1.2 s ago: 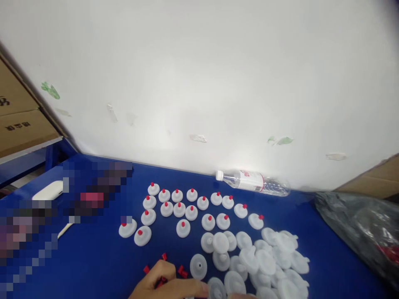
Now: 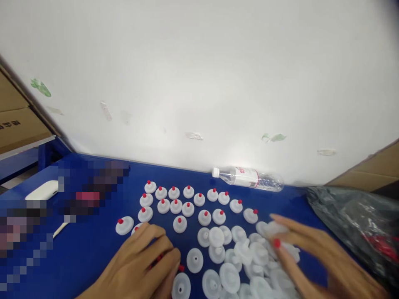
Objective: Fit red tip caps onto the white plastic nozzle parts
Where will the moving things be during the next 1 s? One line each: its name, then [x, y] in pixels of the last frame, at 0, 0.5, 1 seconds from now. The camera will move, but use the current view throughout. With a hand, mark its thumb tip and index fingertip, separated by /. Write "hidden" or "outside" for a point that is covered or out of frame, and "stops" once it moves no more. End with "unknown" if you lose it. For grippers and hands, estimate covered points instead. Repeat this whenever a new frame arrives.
white plastic nozzle with red tip cap: [286, 249] [264, 212] [264, 212]
left hand: [169, 254]/[179, 263] [172, 263]/[178, 269] [173, 256]/[182, 263]
right hand: [277, 248]/[271, 241] [280, 213]/[277, 204] [268, 230]/[265, 226]

